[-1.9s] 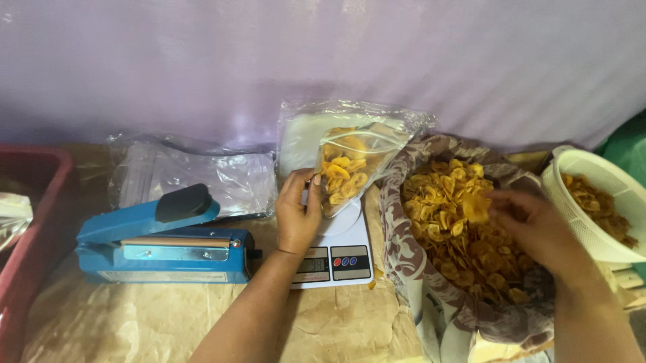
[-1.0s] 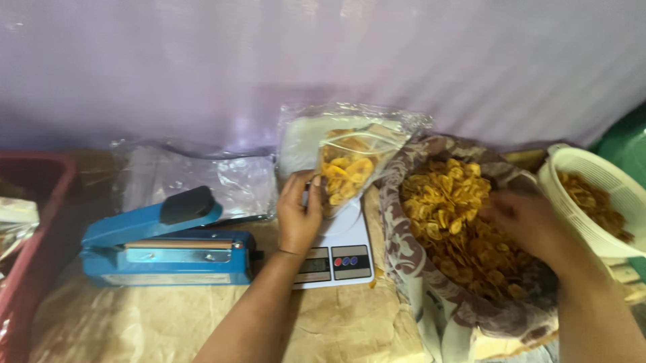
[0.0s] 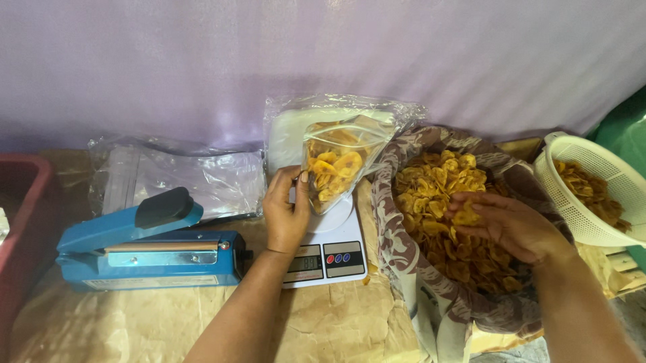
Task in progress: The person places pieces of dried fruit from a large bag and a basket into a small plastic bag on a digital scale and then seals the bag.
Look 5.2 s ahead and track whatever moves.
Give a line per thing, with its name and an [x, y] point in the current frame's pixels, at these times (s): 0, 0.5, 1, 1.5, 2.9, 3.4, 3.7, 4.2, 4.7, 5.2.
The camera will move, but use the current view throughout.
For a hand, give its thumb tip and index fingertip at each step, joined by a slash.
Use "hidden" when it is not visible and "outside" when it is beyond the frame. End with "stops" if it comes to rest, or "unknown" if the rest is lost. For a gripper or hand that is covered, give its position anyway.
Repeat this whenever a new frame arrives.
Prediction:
clump of banana chips: [465, 215] [445, 190] [396, 197] [388, 206] [395, 208] [391, 210] [400, 154] hidden hidden hidden
left hand: [303, 175]/[303, 171] [302, 174]/[301, 169] [376, 211]/[376, 189] [379, 216]/[381, 199] [378, 218]/[381, 200] [379, 221]/[383, 198] [329, 203]/[317, 177] [300, 178]/[295, 163] [305, 180]/[304, 176] [305, 178]/[304, 174]
right hand: [475, 202]/[455, 197] [454, 186]/[443, 173] [405, 194]/[399, 179] [393, 224]/[389, 189] [413, 211]/[401, 191] [409, 210]/[399, 200] [427, 155]/[421, 147] [350, 121]/[334, 105] [478, 223]/[491, 211] [467, 221]/[460, 215]

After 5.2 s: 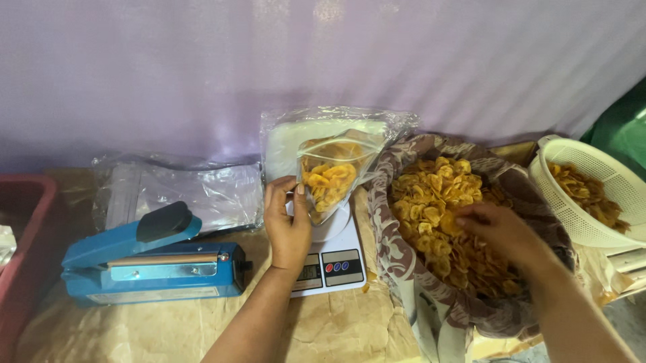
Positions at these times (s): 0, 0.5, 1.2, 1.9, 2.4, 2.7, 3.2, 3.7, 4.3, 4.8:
banana chip: [452, 223] [436, 209] [408, 185] hidden hidden hidden hidden hidden hidden hidden
banana chip: hidden hidden hidden hidden hidden [435, 213] [339, 130] hidden hidden hidden
right hand: [463, 222]/[457, 217] [456, 217]/[451, 206] [419, 185]/[404, 178] [383, 145]/[374, 130] [433, 253]/[433, 234] [445, 211]/[442, 204] [351, 131]/[338, 118] [429, 232]/[425, 229] [427, 206]/[420, 196] [418, 244]/[418, 234]

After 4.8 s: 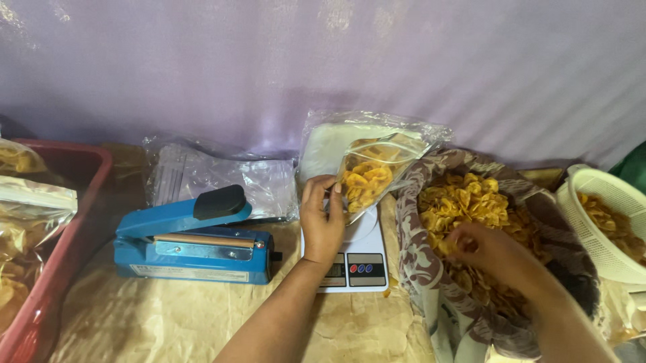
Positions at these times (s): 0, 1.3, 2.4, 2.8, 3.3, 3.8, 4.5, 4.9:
pinch of banana chips: hidden hidden hidden [480, 245] [476, 213] [414, 134] [402, 138] hidden
right hand: [448, 257]/[448, 247] [490, 270]/[516, 244] [483, 219]/[483, 211] [476, 235]/[480, 229] [484, 208]/[476, 205] [412, 132]/[411, 122] [399, 134]/[393, 125] [450, 215]/[450, 209]

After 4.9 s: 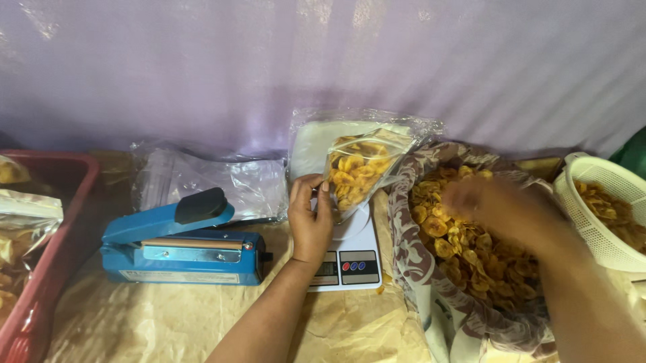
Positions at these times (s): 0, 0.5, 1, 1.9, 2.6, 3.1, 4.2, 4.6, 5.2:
right hand: [444, 209]/[444, 203] [472, 226]/[462, 220] [461, 211]/[464, 209] [490, 175]/[496, 169] [476, 238]/[494, 223] [494, 210]/[490, 202] [450, 146]/[445, 130] [433, 142]/[427, 125] [461, 217]/[456, 208]

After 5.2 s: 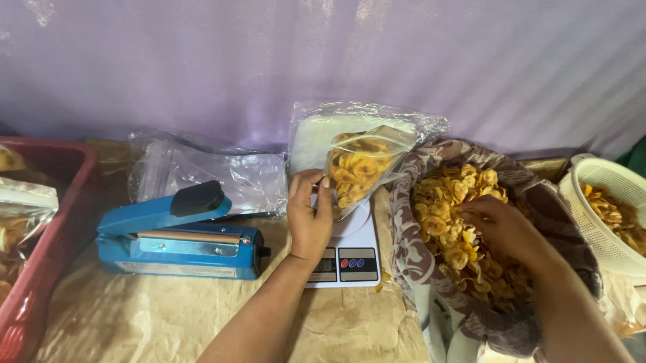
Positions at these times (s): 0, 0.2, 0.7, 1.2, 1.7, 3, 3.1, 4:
banana chip: hidden [470, 205] [406, 111] hidden hidden hidden hidden hidden
right hand: [463, 216]/[458, 206] [467, 204]/[460, 197] [390, 128]/[387, 103] [441, 168]/[444, 156] [454, 227]/[448, 211] [478, 242]/[484, 227] [479, 242]/[487, 228] [474, 215]/[474, 211]

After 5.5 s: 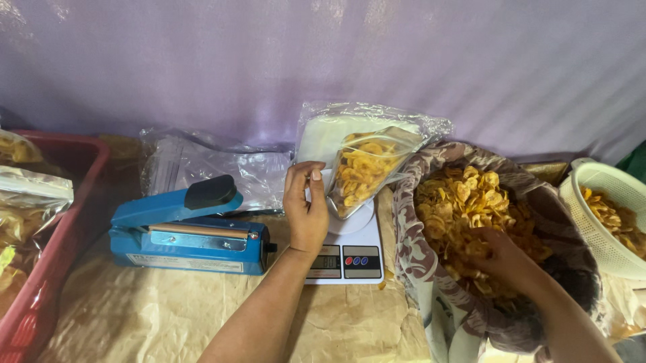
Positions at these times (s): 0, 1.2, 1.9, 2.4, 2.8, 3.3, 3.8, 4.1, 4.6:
left hand: [316, 172]/[323, 168] [321, 174]/[326, 170] [329, 177]/[328, 169] stops
right hand: [464, 256]/[467, 227] [478, 161]/[474, 148] [472, 213]/[481, 204] [473, 252]/[468, 248] [470, 154]/[464, 142] [442, 145]/[436, 132] [452, 239]/[448, 237] [467, 151]/[463, 143] [419, 124]/[413, 115]

